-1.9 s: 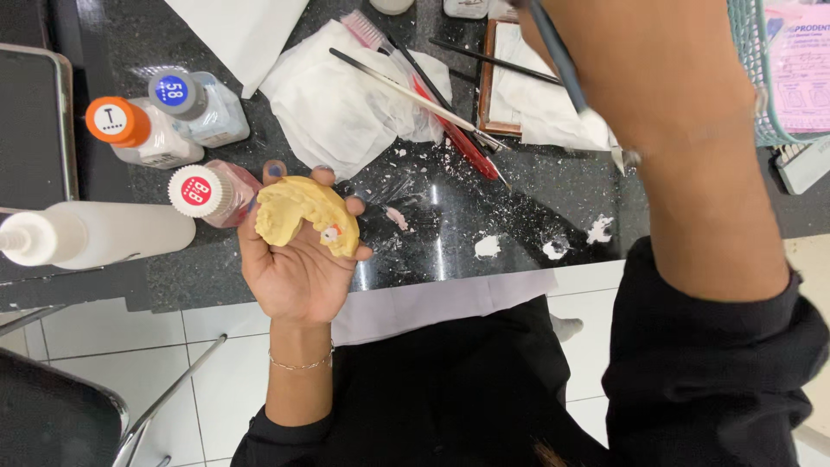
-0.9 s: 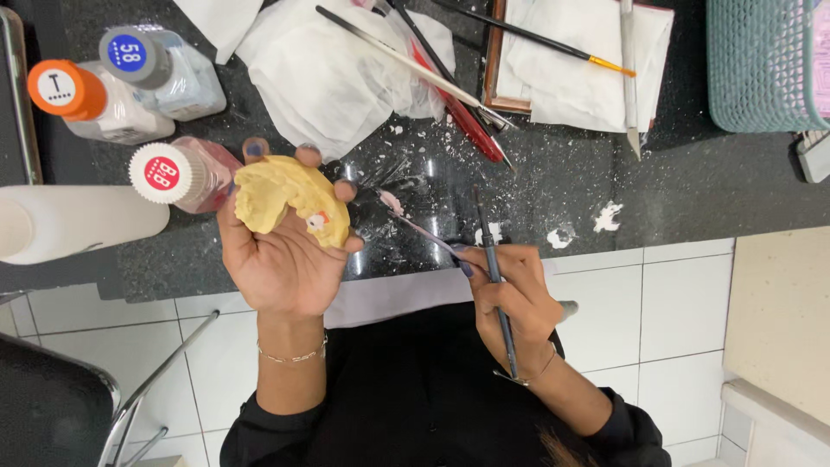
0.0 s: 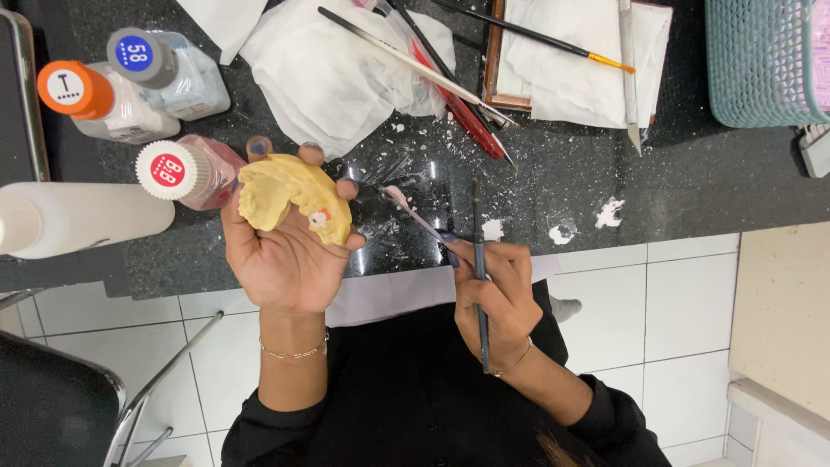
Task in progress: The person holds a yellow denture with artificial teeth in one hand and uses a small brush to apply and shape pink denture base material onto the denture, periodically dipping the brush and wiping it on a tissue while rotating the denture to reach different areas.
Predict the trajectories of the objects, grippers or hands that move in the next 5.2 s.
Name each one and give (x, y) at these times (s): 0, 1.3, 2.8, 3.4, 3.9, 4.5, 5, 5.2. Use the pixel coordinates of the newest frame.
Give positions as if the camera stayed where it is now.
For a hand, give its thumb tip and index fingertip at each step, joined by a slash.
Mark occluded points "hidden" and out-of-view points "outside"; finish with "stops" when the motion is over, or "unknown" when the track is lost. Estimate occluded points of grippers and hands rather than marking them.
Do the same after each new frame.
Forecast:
yellow denture model: (293, 189) (290, 193) (317, 198) (291, 196) (407, 278) (452, 252) (421, 246) (440, 265)
dark blue-gray brush: (480, 279) (464, 293) (549, 238) (528, 214) (623, 291) (653, 319) (616, 300) (645, 313)
lavender plastic spatula: (431, 230) (415, 235) (482, 156) stops
left hand: (235, 192)/(263, 170) (231, 194)/(260, 175) (251, 213)/(285, 185) (224, 216)/(252, 172) (379, 357)/(375, 237) (377, 249)/(441, 222) (363, 224)/(455, 196) (398, 257)/(461, 205)
right hand: (458, 257)/(471, 289) (439, 275)/(453, 292) (485, 230)/(477, 221) (517, 213)/(488, 212) (608, 304)/(604, 296) (638, 331)/(626, 313) (593, 300)/(583, 282) (615, 310)/(599, 287)

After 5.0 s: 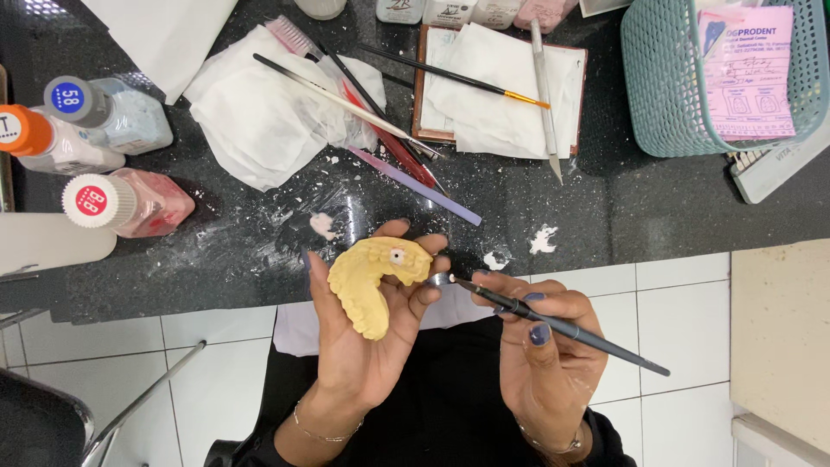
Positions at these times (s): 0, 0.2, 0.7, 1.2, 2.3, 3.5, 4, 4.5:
yellow denture model: (368, 272) (387, 291) (409, 340) (405, 337) (409, 350) stops
dark blue-gray brush: (560, 326) (582, 338) (616, 396) (595, 393) (615, 372) (603, 386) (607, 348) (602, 360)
left hand: (310, 251)/(402, 224) (339, 282)/(413, 233) (363, 351)/(430, 290) (377, 322)/(425, 289) (389, 330)/(429, 306) (398, 327)/(426, 304) (384, 318)/(426, 300) (380, 324)/(426, 305)
right hand: (538, 325)/(530, 307) (554, 335)/(539, 312) (572, 368)/(579, 353) (542, 372)/(555, 356) (573, 369)/(579, 336) (551, 369)/(557, 346) (567, 337)/(557, 325) (566, 349)/(560, 330)

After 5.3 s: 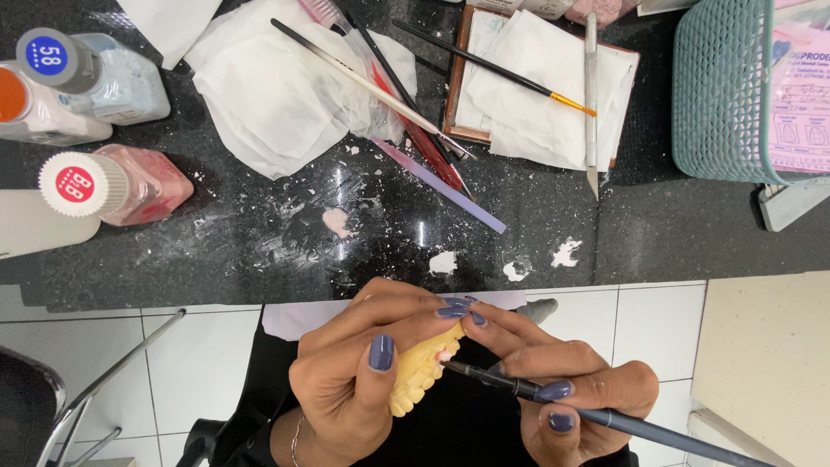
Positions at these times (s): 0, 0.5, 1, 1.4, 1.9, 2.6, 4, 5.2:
yellow denture model: (419, 367) (427, 374) (431, 374) (430, 372) (429, 374) (431, 379) (427, 386) (307, 322)
dark blue-gray brush: (610, 419) (618, 423) (602, 419) (591, 423) (592, 428) (575, 421) (563, 426) (530, 282)
left hand: (388, 336)/(436, 313) (397, 354)/(437, 320) (404, 350)/(441, 319) (403, 349)/(441, 315) (402, 350)/(440, 320) (414, 364)/(443, 325) (409, 365)/(438, 331) (243, 296)/(314, 284)
right hand: (560, 397)/(574, 374) (583, 410)/(590, 377) (589, 411)/(592, 379) (550, 399)/(589, 390) (544, 401)/(582, 386) (528, 419)/(562, 400) (552, 426)/(573, 399) (486, 270)/(493, 257)

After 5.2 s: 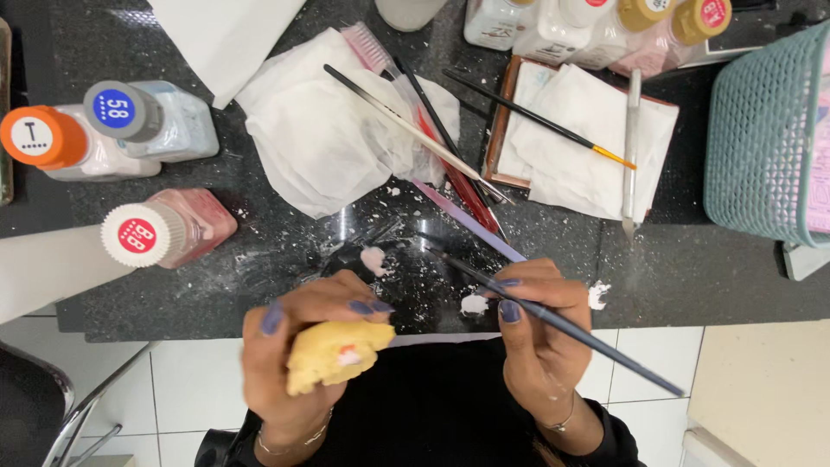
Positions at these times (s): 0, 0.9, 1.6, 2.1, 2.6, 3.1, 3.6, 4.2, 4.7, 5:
yellow denture model: (335, 353) (348, 345) (402, 378) (413, 390) (421, 397) (426, 401) (433, 403) (430, 400) stops
dark blue-gray brush: (555, 320) (550, 342) (582, 404) (608, 399) (614, 405) (620, 416) (625, 431) (623, 427) (605, 459) (596, 463)
left hand: (275, 327)/(341, 313) (310, 325)/(343, 284) (375, 357)/(401, 315) (401, 363)/(429, 317) (408, 371)/(436, 325) (414, 374)/(441, 329) (418, 373)/(448, 326) (412, 376)/(441, 321) stops
right hand: (510, 305)/(518, 292) (548, 353)/(526, 336) (556, 404)/(549, 392) (579, 415)/(565, 390) (581, 426)/(568, 399) (584, 436)/(570, 412) (583, 441)/(573, 419) (583, 437)/(574, 414) (572, 452)/(575, 443) (563, 459)/(570, 449)

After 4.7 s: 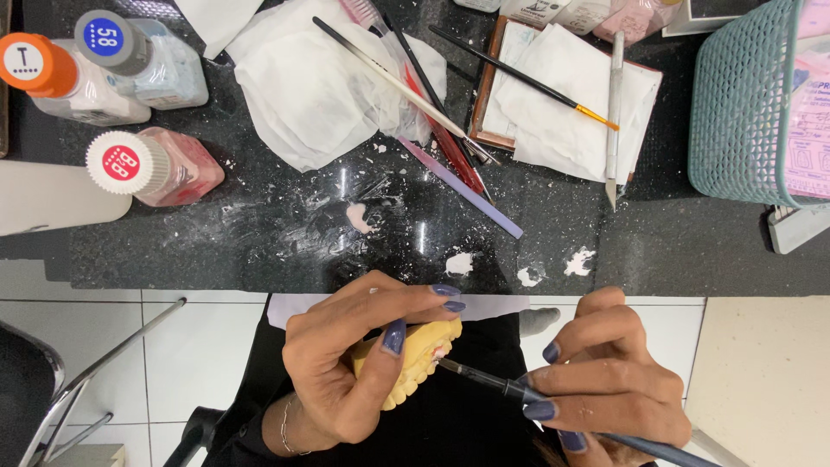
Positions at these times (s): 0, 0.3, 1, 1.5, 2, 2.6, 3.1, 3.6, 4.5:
yellow denture model: (410, 357) (410, 356) (349, 287) (333, 258) (292, 238) (278, 269) (279, 273) (347, 365) (366, 384)
dark blue-gray brush: (586, 419) (578, 422) (694, 70) (523, 139) (429, 178) (495, 255) (485, 242) (549, 364) (569, 392)
left hand: (392, 334)/(423, 288) (393, 332)/(424, 287) (317, 252)/(352, 238) (301, 223)/(337, 197) (266, 204)/(318, 157) (245, 236)/(291, 189) (241, 245)/(292, 205) (302, 344)/(343, 276) (343, 366)/(379, 288)
right hand: (553, 413)/(557, 405) (545, 418)/(552, 410) (640, 95)/(659, 71) outside (421, 187)/(402, 158) (476, 249)/(466, 240) (478, 239)/(463, 233) (579, 369)/(547, 356) (581, 398)/(555, 384)

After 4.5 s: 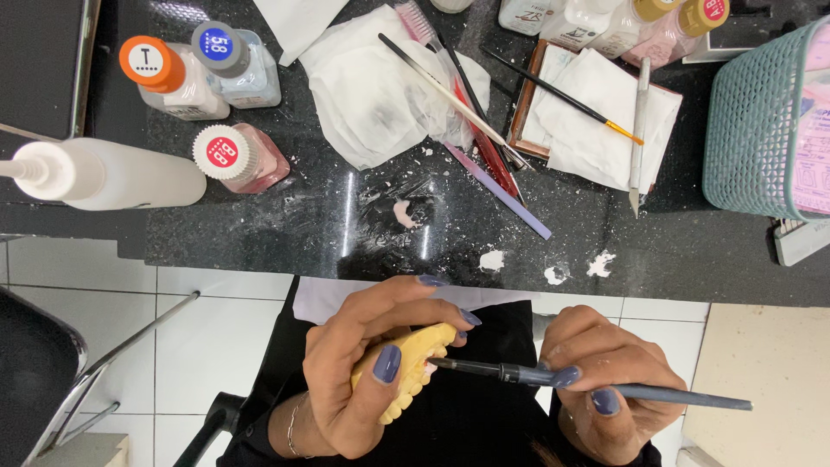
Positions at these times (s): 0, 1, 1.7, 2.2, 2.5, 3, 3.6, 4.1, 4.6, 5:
yellow denture model: (407, 363) (417, 361) (419, 360) (420, 360) (415, 363) (415, 361) (410, 362) (401, 325) (350, 303) (325, 291)
dark blue-gray brush: (587, 384) (605, 396) (611, 407) (612, 411) (615, 420) (614, 423) (617, 412) (705, 136) (556, 169) (477, 188)
left hand: (389, 345)/(419, 278) (399, 340)/(428, 271) (400, 338)/(429, 272) (403, 339)/(429, 270) (409, 346)/(427, 276) (414, 353)/(433, 285) (402, 344)/(420, 279) (377, 303)/(405, 250) (319, 272)/(349, 234) (289, 265)/(322, 227)
right hand: (599, 389)/(573, 377) (616, 398)/(586, 385) (614, 407)/(594, 395) (615, 416)/(594, 401) (619, 414)/(599, 405) (618, 417)/(595, 407) (617, 411)/(597, 395) (739, 183)/(745, 152) outside/(585, 14) (471, 206)/(456, 179)

